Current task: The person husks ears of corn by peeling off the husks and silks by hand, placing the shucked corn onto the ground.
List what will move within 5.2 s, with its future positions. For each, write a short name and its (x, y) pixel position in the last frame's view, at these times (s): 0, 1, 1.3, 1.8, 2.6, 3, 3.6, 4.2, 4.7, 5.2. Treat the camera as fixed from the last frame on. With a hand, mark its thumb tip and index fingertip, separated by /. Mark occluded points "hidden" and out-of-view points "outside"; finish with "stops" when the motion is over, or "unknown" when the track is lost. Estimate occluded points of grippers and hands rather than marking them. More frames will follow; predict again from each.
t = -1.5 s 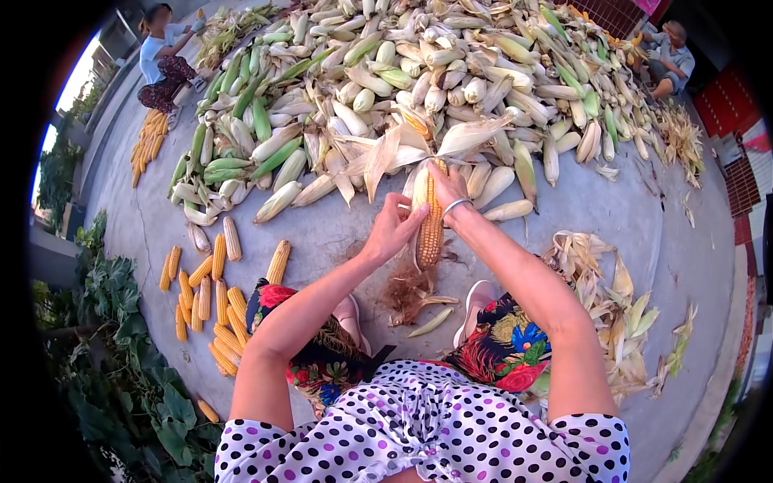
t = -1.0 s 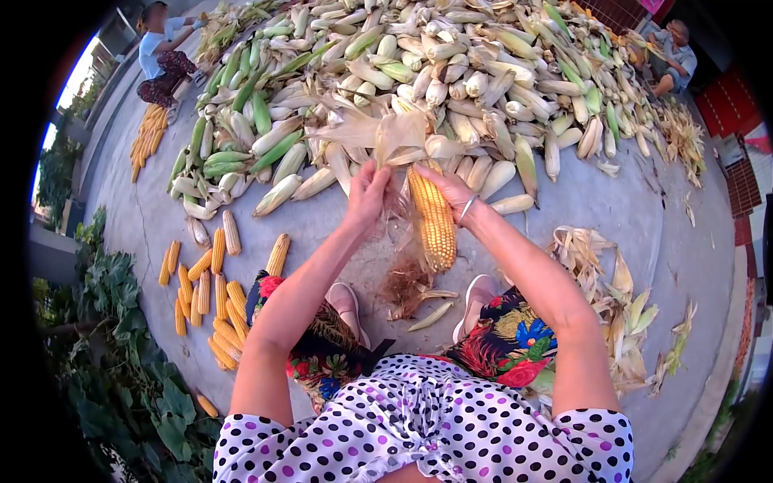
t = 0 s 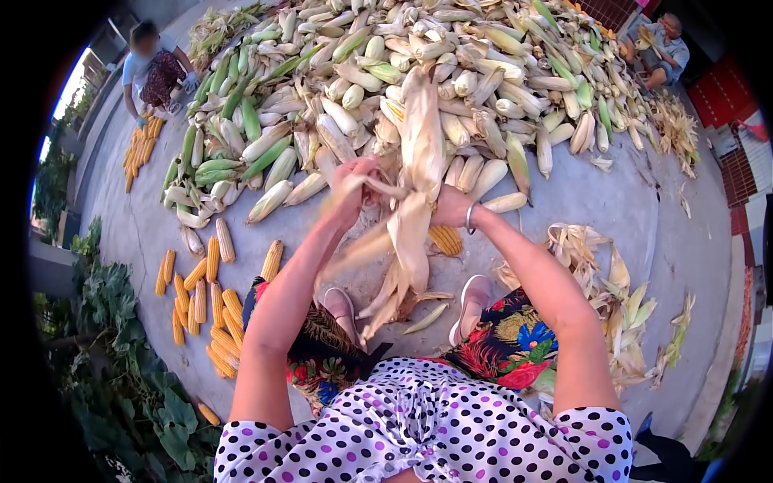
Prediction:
plump yellow ear of corn: (437, 225) (416, 215) (414, 221) (419, 221) (430, 219) (419, 208) (270, 256) (259, 268) (249, 264) (248, 237)
bunch of dry corn husks: (413, 193) (448, 131) (426, 136) (465, 120) (481, 92) (490, 84) (514, 264) (607, 314) hidden hidden
left hand: (368, 156)/(369, 177) (417, 222)/(401, 211) (429, 242)/(419, 223) (429, 240)/(429, 236) (443, 235)/(446, 230) (436, 204)/(440, 214) (292, 242)/(291, 250) (275, 251)/(278, 258) (279, 257)/(257, 266) (323, 238)/(312, 237)
right hand: (417, 223)/(413, 204) (437, 159)/(434, 164) (419, 167)/(417, 170) (441, 146)/(428, 141) (465, 106)/(454, 124) (461, 98)/(455, 112) (512, 276)/(505, 259) (599, 343)/(602, 335) (467, 201)/(470, 201) (463, 173)/(466, 184)

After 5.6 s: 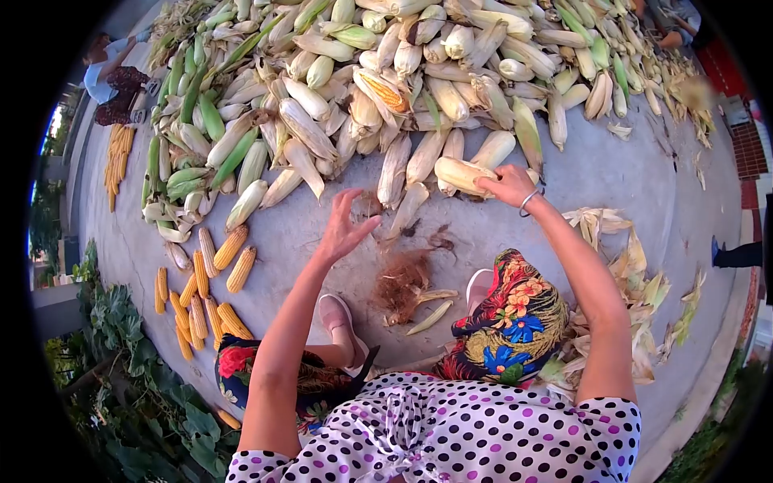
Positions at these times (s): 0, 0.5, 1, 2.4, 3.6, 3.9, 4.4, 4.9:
yellow ear of corn: (466, 176) (379, 223) (343, 254) (362, 258) (454, 233) (483, 224) (482, 224) (442, 261)
bunch of dry corn husks: hidden hidden hidden hidden (453, 303) (457, 304) (423, 342) (388, 378)
left hand: (378, 222)/(360, 190) (368, 203)/(355, 157) (246, 197)/(291, 187) (275, 205)/(315, 194) (451, 315)/(436, 308) (447, 347)/(433, 339) (448, 306)/(435, 250) (461, 314)/(445, 272)
right hand: (478, 182)/(497, 189) (392, 250)/(396, 187) (345, 318)/(340, 228) (361, 312)/(366, 230) (451, 199)/(436, 201) (507, 162)/(487, 169) (505, 182)/(486, 174) (469, 195)/(428, 224)

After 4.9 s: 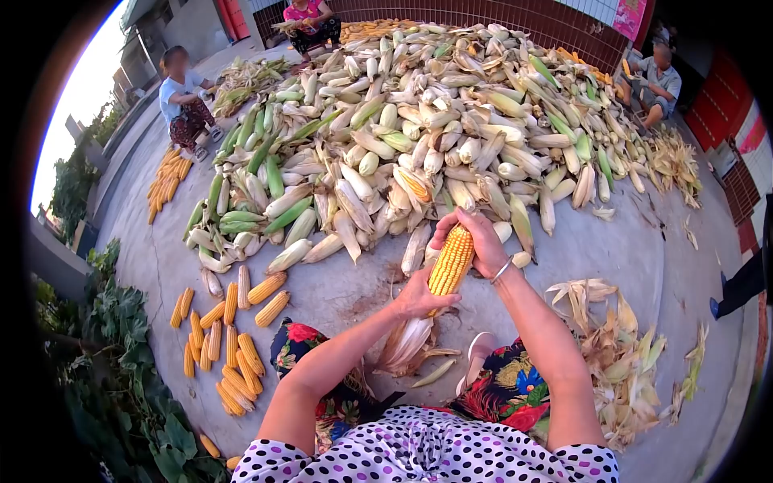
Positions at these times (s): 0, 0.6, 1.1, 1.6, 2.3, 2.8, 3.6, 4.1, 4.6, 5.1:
yellow ear of corn: (449, 266) (450, 267) (448, 271) (437, 304) (429, 290) (435, 290) (423, 294) (267, 315) (250, 348) (250, 348)
bunch of dry corn husks: (407, 343) (394, 340) (463, 231) (489, 240) (472, 201) (485, 191) (497, 167) (580, 310) hidden hidden
left hand: (461, 298)/(451, 279) (452, 305)/(447, 270) (427, 250)/(439, 251) (453, 312)/(454, 292) (448, 298)/(432, 255) (446, 311)/(443, 281) (438, 294)/(433, 293) (282, 287)/(278, 294) (368, 263)/(372, 263) (390, 258)/(396, 262)
right hand: (462, 209)/(443, 227) (460, 214)/(443, 237) (471, 206)/(457, 221) (518, 194)/(506, 199) (430, 251)/(430, 249) (455, 213)/(452, 221) (485, 194)/(490, 208) (563, 317)/(570, 311) (457, 265)/(457, 269) (463, 246)/(457, 258)

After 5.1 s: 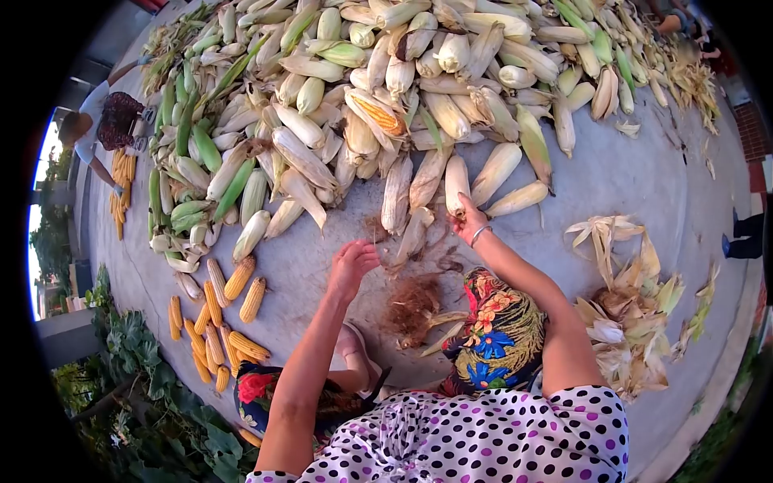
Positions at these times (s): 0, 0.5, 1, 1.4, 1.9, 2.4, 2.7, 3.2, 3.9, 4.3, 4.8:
long yellow ear of corn: (457, 186) (424, 242) (375, 265) (380, 254) (495, 241) (377, 298) (409, 322) (378, 274) (406, 298) (416, 295) (407, 302)
bunch of pale corn husks: hidden hidden hidden hidden (431, 334) (365, 286) (492, 208) (345, 188) (386, 216) (415, 184) (438, 199)
left hand: (359, 241)/(369, 241) (371, 205)/(397, 202) (290, 230)/(301, 231) (309, 253)/(306, 249) (433, 367)/(439, 355) (337, 286)/(398, 267) (427, 412)/(434, 347) (334, 298)/(382, 294) (386, 317)/(407, 291) (448, 369)/(400, 295) (423, 377)/(399, 314)
right hand: (459, 192)/(453, 206) (458, 293)/(453, 264) (425, 347)/(433, 286) (359, 293)/(389, 235) (586, 154)/(536, 171) (394, 274)/(372, 300) (561, 131)/(543, 148) (467, 217)/(439, 212) (395, 281)/(397, 266) (407, 244)/(408, 241) (395, 277)/(388, 260)

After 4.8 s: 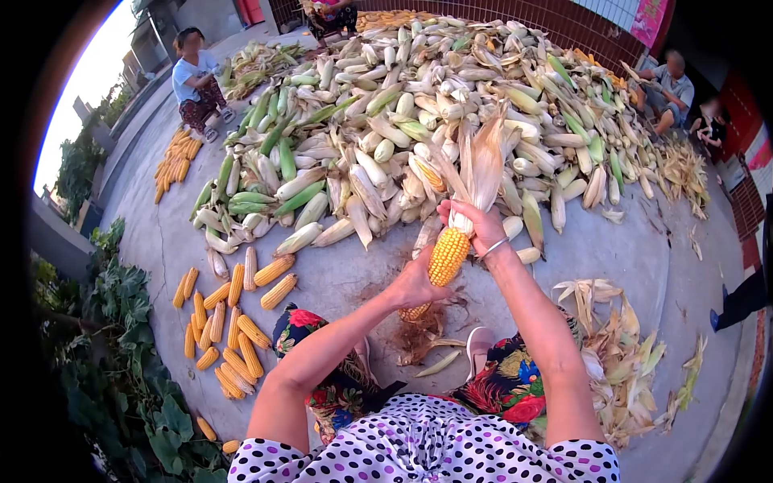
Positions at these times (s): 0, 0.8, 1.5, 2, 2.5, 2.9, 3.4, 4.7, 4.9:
long yellow ear of corn: (437, 272) (430, 263) (233, 303) stops
pale whitish ear of corn: (426, 235) (426, 235) (426, 235) (431, 227) (440, 228) (455, 229) (447, 240) (421, 240) (456, 248)
bunch of pale corn husks: (478, 169) (534, 146) hidden hidden hidden hidden hidden hidden hidden
left hand: (450, 291)/(441, 248) (452, 263)/(450, 261) (327, 249)/(326, 251) (429, 255)/(414, 242) (433, 249)/(432, 249) (456, 275)/(436, 249) (455, 263)/(447, 248) (382, 217)/(395, 216) (389, 219)/(399, 231)
right hand: (455, 201)/(449, 201) (518, 154)/(510, 169) (547, 295)/(553, 291) (471, 278)/(472, 275) (461, 224)/(462, 239) (469, 194)/(463, 206) (466, 200)/(458, 199) (409, 263)/(423, 243) (443, 237)/(441, 228)

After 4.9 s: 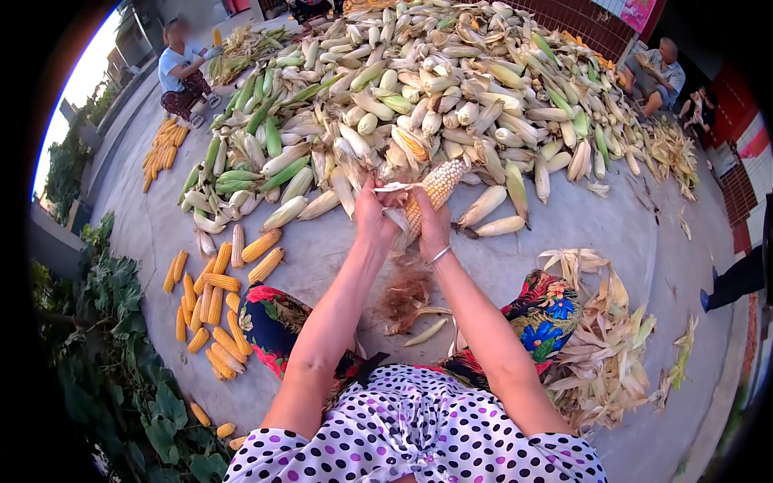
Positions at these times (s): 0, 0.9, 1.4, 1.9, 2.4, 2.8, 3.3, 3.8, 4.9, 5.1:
pale whitish ear of corn: (432, 196) (399, 249) (420, 259) (420, 273) (426, 271) (437, 272) (211, 256) (215, 266) stops
ear of corn with split husk: (409, 144) (409, 144) (409, 144) (409, 144) (409, 144) (409, 144) (409, 144) (409, 144) (400, 209) (384, 212)
bunch of brownish corn husks: (394, 205) (430, 175) (473, 212) (443, 201) (466, 178) (501, 168) (620, 279) hidden hidden hidden
left hand: (369, 175)/(378, 185) (393, 217)/(416, 226) (437, 261)/(426, 244) (434, 287)/(426, 265) (437, 286)/(436, 266) (448, 276)/(447, 271) (241, 222)/(234, 239) (392, 154)/(391, 172) (367, 200)/(376, 217) (350, 177)/(358, 185)
right hand: (421, 189)/(419, 184) (410, 254)/(399, 228) (428, 223)/(421, 227) (441, 211)/(438, 213) (464, 195)/(460, 201) (498, 176)/(492, 184) (620, 299)/(634, 284) (481, 220)/(482, 211) (402, 229)/(402, 236) (390, 243)/(395, 247)

